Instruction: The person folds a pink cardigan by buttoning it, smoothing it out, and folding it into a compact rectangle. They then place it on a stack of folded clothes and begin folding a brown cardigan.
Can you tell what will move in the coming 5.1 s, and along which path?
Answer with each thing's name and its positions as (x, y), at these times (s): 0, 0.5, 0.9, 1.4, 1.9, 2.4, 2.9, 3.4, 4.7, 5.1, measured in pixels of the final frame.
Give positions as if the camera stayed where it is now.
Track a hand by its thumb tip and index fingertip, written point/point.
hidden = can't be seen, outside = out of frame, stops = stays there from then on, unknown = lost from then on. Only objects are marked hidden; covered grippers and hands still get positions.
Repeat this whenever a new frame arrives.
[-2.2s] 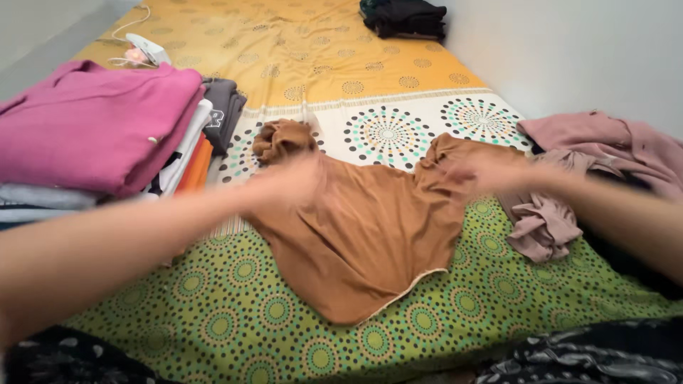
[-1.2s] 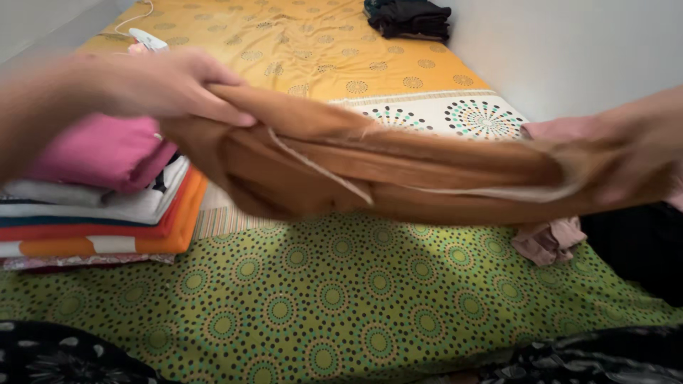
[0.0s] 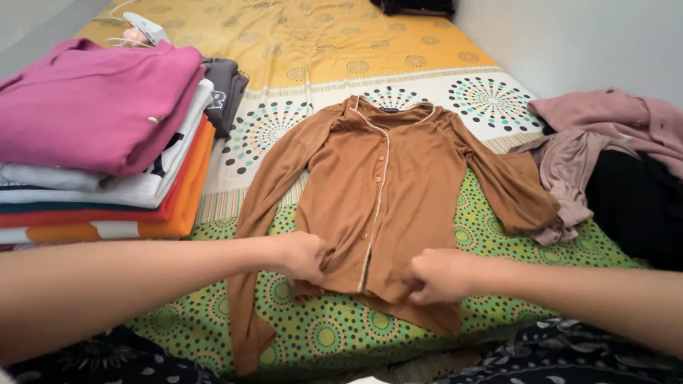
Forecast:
brown cardigan with white trim: (380, 190) (378, 203) (375, 203) (380, 202) (382, 203) (377, 196) (376, 198) (364, 209) (375, 212) (373, 200)
left hand: (317, 287)/(305, 270) (305, 262)/(289, 253) (375, 258)/(361, 252) (372, 251)/(371, 255) (371, 226)/(371, 230) (362, 230)/(360, 230) (356, 232)/(355, 231) (355, 239)/(356, 240) (358, 249)/(352, 250) (369, 234)/(365, 235)
right hand: (418, 308)/(423, 292) (482, 320)/(490, 313) (380, 254)/(385, 258) (371, 260)/(380, 261) (373, 233)/(376, 238) (364, 229)/(374, 234) (360, 232)/(371, 238) (358, 240)/(363, 246) (370, 252)/(368, 255) (378, 245)/(373, 246)

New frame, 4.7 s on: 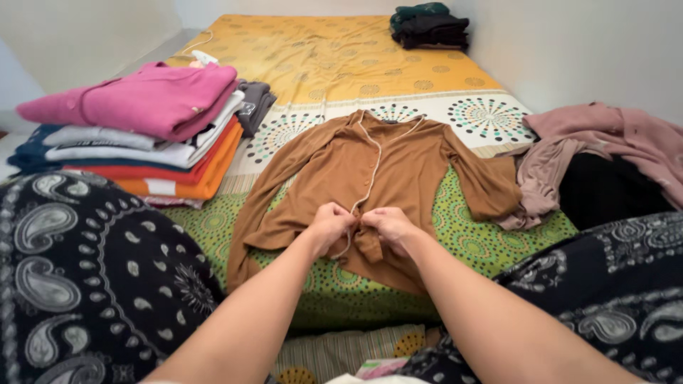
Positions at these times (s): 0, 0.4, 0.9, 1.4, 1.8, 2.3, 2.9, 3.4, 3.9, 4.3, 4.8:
brown cardigan with white trim: (371, 188) (368, 175) (367, 187) (375, 182) (372, 180) (373, 182) (373, 185) (370, 174) (367, 185) (371, 185) (374, 186)
left hand: (354, 217)/(349, 218) (363, 202)/(360, 204) (360, 200)/(356, 200) (367, 211)/(364, 214) (372, 205)/(367, 214) (370, 214)/(366, 210) (365, 217)/(370, 214) (342, 187)/(357, 191) (363, 192)/(360, 193) (367, 200)/(362, 208) (373, 207)/(364, 209)
right hand: (363, 217)/(361, 220) (368, 209)/(364, 210) (362, 225)/(359, 228) (367, 220)/(371, 227) (374, 210)/(372, 223) (373, 209)/(374, 220) (370, 220)/(377, 230) (403, 197)/(385, 195) (361, 222)/(362, 233) (367, 205)/(371, 213) (370, 205)/(373, 218)

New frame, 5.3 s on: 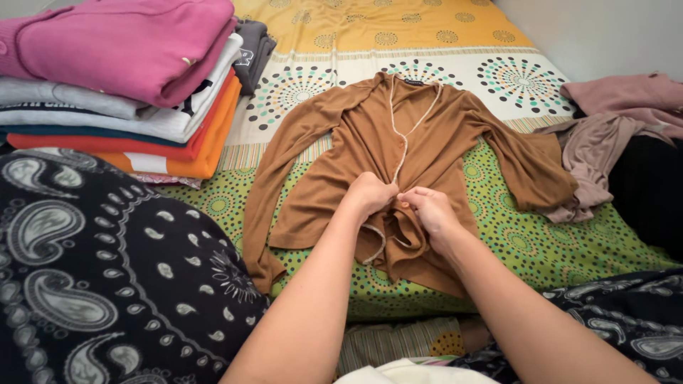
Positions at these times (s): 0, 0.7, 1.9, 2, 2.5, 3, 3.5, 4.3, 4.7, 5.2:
left hand: (393, 191)/(384, 202) (399, 189)/(393, 196) (400, 182)/(403, 187) (385, 171)/(393, 179) (398, 171)/(392, 165) (395, 182)/(383, 175) (392, 188)/(385, 182) (395, 174)/(388, 187) (397, 180)/(396, 183) (399, 182)/(397, 188)
right hand: (402, 197)/(401, 201) (404, 192)/(406, 202) (414, 190)/(403, 195) (417, 191)/(406, 195) (381, 213)/(381, 217) (386, 207)/(384, 215) (401, 222)/(407, 231) (400, 176)/(400, 187) (403, 181)/(402, 189) (403, 186)/(406, 193)

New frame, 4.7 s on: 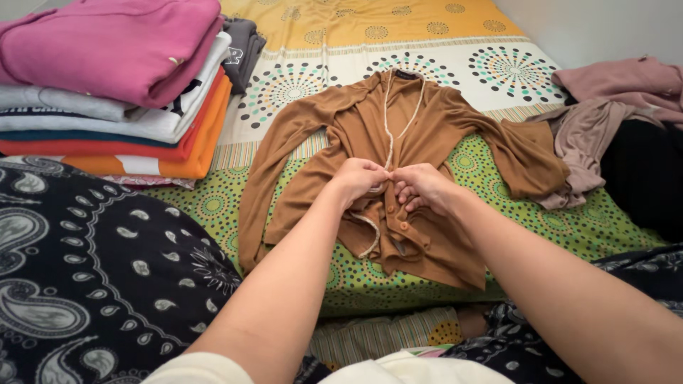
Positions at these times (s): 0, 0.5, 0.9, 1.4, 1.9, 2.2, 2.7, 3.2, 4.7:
left hand: (387, 175)/(387, 178) (389, 176)/(388, 183) (387, 177)/(386, 186) (387, 152)/(375, 149) (370, 158)/(367, 156) (386, 157)/(371, 162) (387, 165)/(388, 169) (389, 171)/(386, 168) (380, 162)/(380, 173)
right hand: (393, 176)/(392, 183) (393, 181)/(397, 188) (392, 182)/(396, 192) (382, 191)/(386, 198) (383, 188)/(388, 201) (386, 153)/(393, 163) (391, 169)/(389, 181) (389, 174)/(388, 183) (387, 176)/(384, 185)

